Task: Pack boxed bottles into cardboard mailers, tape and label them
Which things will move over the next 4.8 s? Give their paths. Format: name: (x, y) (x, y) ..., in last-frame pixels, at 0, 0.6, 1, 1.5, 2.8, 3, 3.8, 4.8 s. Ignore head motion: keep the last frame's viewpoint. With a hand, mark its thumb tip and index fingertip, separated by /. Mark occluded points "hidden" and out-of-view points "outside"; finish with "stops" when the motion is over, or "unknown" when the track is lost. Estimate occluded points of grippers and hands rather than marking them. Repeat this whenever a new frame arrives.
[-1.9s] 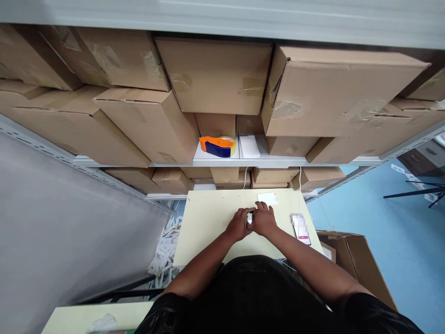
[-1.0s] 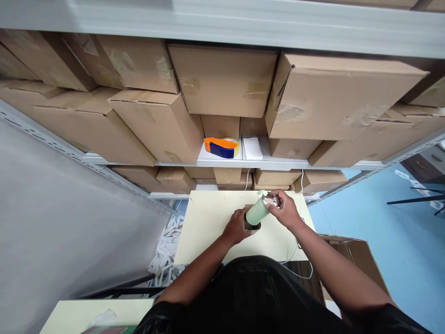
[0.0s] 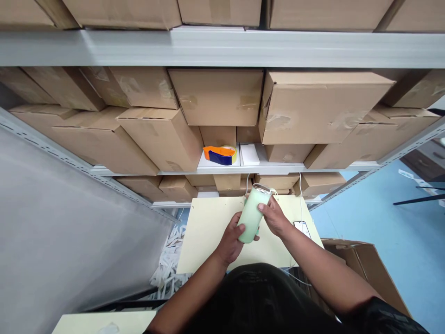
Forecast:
pale green bottle: (252, 214) (257, 212) (261, 210) (273, 210) (252, 247) (254, 249) (312, 245) (267, 217)
green and pink bottle box with white top: (258, 231) (258, 231) (258, 231) (258, 231) (258, 231) (258, 231) (252, 221) (256, 237)
left hand: (243, 224)/(249, 215) (245, 219)/(256, 216) (251, 220)/(258, 216) (272, 227)/(265, 214) (239, 258)/(247, 239) (243, 258)/(254, 243) (256, 209)/(249, 199) (251, 234)/(250, 224)
right hand: (257, 204)/(253, 194) (260, 200)/(261, 189) (266, 200)/(265, 191) (280, 204)/(279, 193) (292, 226)/(256, 214) (285, 226)/(264, 215) (316, 231)/(320, 223) (276, 210)/(285, 207)

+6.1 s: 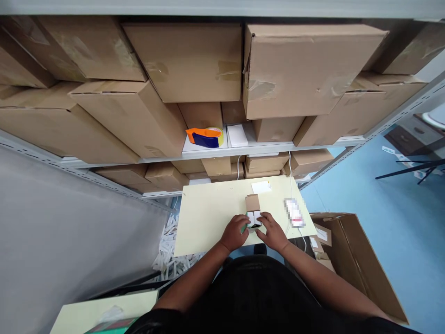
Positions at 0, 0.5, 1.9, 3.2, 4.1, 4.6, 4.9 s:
green and pink bottle box with white top: (253, 220) (252, 221) (251, 223) hidden (200, 192) stops
orange and blue tape dispenser: (204, 137) (204, 137) (204, 137) (204, 137) (204, 140) (256, 214) (258, 218)
left hand: (246, 230)/(251, 223) (248, 219)/(250, 211) (247, 235)/(243, 217) unknown
right hand: (258, 229)/(256, 220) (255, 228)/(255, 221) (256, 235)/(255, 222) (205, 207)/(210, 197) (215, 153)/(213, 143) (261, 225)/(261, 221) (263, 231)/(261, 222)

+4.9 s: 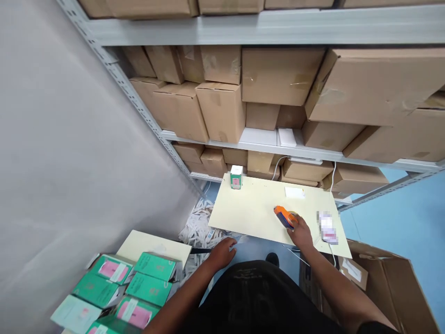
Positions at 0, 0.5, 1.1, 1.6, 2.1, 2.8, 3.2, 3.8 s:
left hand: (234, 250)/(237, 245) (228, 261)/(230, 255) (234, 315)/(230, 303) outside outside outside unknown
right hand: (289, 228)/(289, 220) (267, 236)/(265, 231) (245, 263)/(244, 261) outside outside outside outside unknown

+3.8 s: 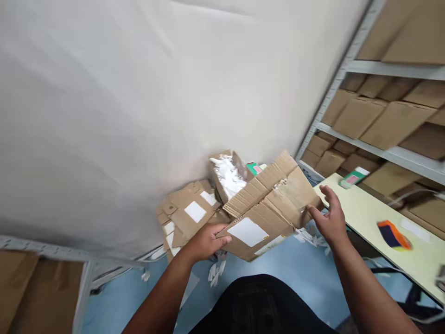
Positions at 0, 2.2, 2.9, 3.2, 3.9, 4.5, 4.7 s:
orange and blue tape dispenser: (394, 236) (394, 236) (398, 226) (404, 226) (422, 214) (441, 201) (441, 201)
brown cardboard mailer with white labels: (268, 210) (391, 201) (375, 194) (372, 194) (376, 187) (384, 198) (383, 196)
left hand: (231, 237)/(235, 233) (379, 184)/(382, 184) (360, 182)/(365, 181) (356, 182)/(359, 182) (362, 185)/(368, 186) (364, 187)/(366, 185) (372, 182)/(371, 175)

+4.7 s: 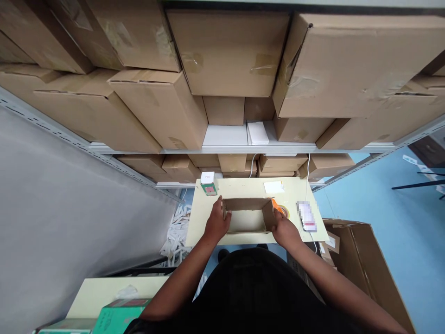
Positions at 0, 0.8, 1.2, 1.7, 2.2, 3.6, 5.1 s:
left hand: (229, 213)/(223, 198) (226, 215)/(229, 204) (226, 217)/(223, 197) (224, 220)/(229, 203) (228, 220)/(232, 204) (230, 218)/(230, 201) (224, 229)/(227, 211)
right hand: (275, 226)/(273, 208) (272, 224)/(274, 205) (275, 223)/(277, 204) (277, 224)/(276, 203) (279, 221)/(282, 202) (279, 223)/(276, 215) (264, 199)/(262, 203)

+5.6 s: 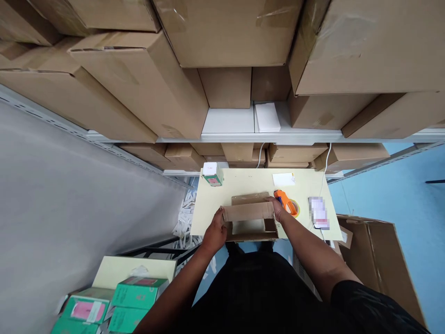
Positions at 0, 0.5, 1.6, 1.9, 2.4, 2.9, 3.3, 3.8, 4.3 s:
orange and blue tape dispenser: (286, 203) (286, 203) (286, 203) (286, 203) (286, 203) (286, 203) (285, 200) (301, 199) (252, 214)
brown cardboard mailer with white labels: (250, 218) (249, 216) (253, 210) (255, 209) (255, 213) (257, 210) (258, 210) (258, 210) (254, 214)
left hand: (223, 227)/(223, 208) (223, 224)/(217, 205) (232, 214)/(229, 198) (230, 208)/(228, 192) (236, 220)/(239, 209) (240, 207)/(240, 199) (242, 211)/(247, 206) (246, 208)/(249, 209) (237, 202)/(242, 208)

